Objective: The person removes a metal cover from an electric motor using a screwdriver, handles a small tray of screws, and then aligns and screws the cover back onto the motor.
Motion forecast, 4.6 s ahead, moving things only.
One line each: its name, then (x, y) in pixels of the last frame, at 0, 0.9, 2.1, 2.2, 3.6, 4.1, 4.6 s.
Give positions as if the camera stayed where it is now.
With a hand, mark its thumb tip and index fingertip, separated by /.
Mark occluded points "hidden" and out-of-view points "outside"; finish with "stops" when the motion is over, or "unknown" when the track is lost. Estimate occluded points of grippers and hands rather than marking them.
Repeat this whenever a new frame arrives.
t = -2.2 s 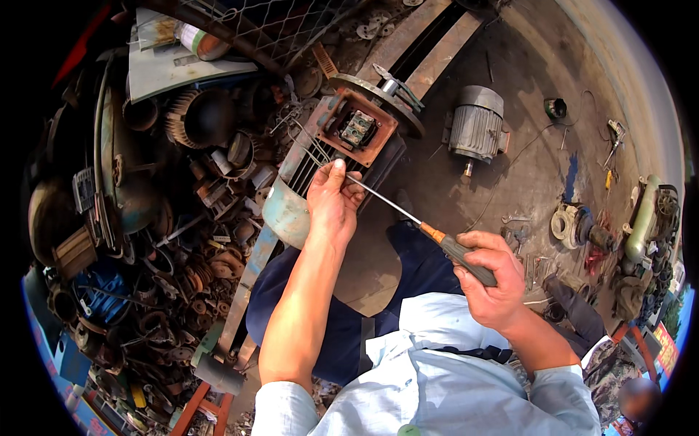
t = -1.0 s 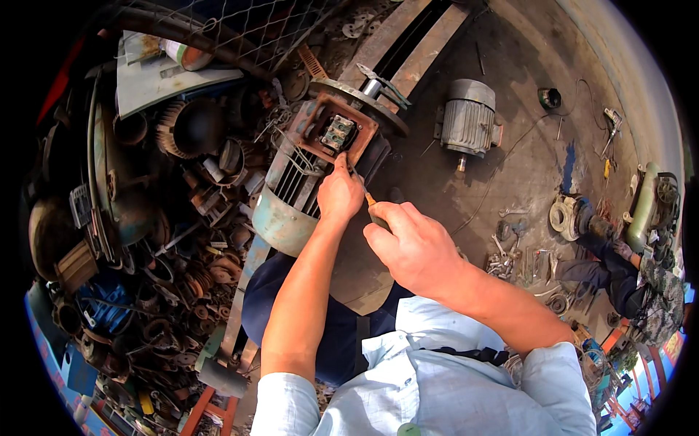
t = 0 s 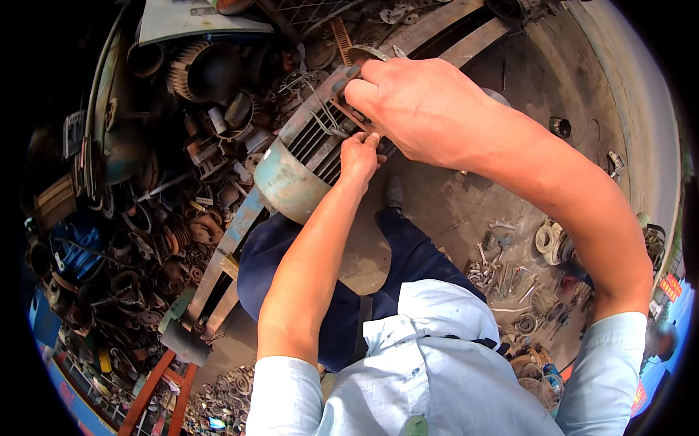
screwdriver with orange and black handle: (349, 81) hidden hidden hidden hidden (368, 114) (434, 97)
left hand: (375, 135)/(377, 139) (282, 102)/(287, 99) (291, 101)/(296, 97) (287, 99)/(292, 94) (262, 93)/(270, 88) (252, 95)/(259, 89) (161, 234)/(160, 226)
right hand: (390, 122)/(379, 97) (389, 127)/(393, 111) (394, 132)/(391, 116) (375, 126)/(374, 111) (387, 114)/(389, 99) (389, 118)/(404, 94) (440, 78)/(460, 87)

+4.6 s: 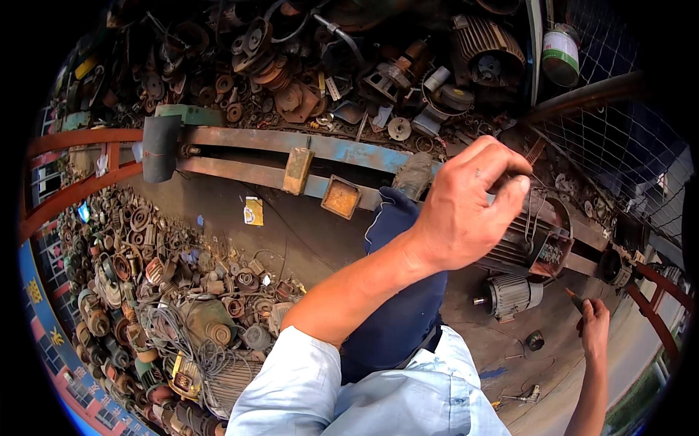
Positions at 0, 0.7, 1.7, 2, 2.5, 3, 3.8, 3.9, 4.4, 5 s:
screwdriver with orange and black handle: (575, 298) (633, 277) (556, 307) (528, 330) (525, 357) (560, 323) (541, 281) (540, 282) (536, 272) (534, 268)
square blue-grey metal cover with rusty inside: (341, 197) (333, 203) (551, 317) (549, 317) (551, 333) (536, 329) (532, 277) (537, 272) (552, 255) (552, 255)
left hand: (520, 185)/(521, 175) (334, 213)/(331, 213) (521, 255)/(528, 273) (522, 270)/(529, 281) (526, 284)/(533, 295) (512, 333)/(517, 325) (523, 258)/(529, 244) (529, 254)/(530, 238) (550, 233)/(541, 218) (553, 235)/(546, 217)
right hand: (588, 299)/(584, 307) (628, 312)/(626, 297) (545, 330)/(570, 318) (537, 339)/(563, 335) (541, 350)/(562, 350) (537, 330)/(541, 321) (533, 279)/(524, 277) (535, 281)/(525, 272) (529, 270)/(521, 263) (527, 263)/(519, 260)

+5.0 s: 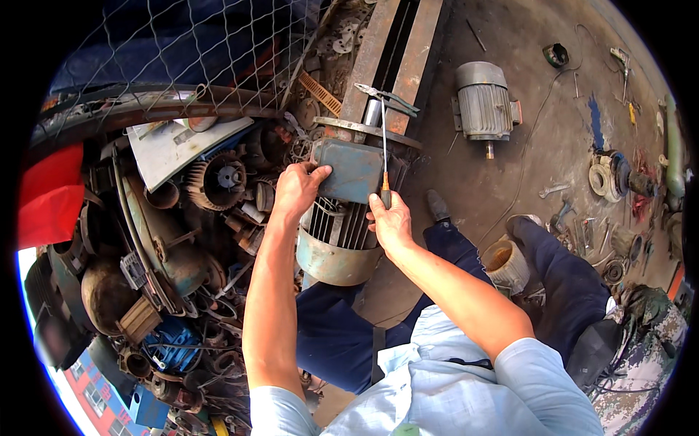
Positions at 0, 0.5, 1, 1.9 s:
screwdriver with orange and black handle: (386, 169) (387, 168) (395, 146) (376, 155)
square blue-grey metal cover with rusty inside: (349, 170) (346, 170) (344, 170) (335, 177)
left hand: (328, 167)/(317, 170) (321, 168)/(308, 169) (317, 175)/(306, 170) (309, 186)/(296, 181)
right hand: (370, 194)/(373, 197) (375, 192)/(376, 191) (375, 173)/(378, 168) (370, 186)/(375, 176)

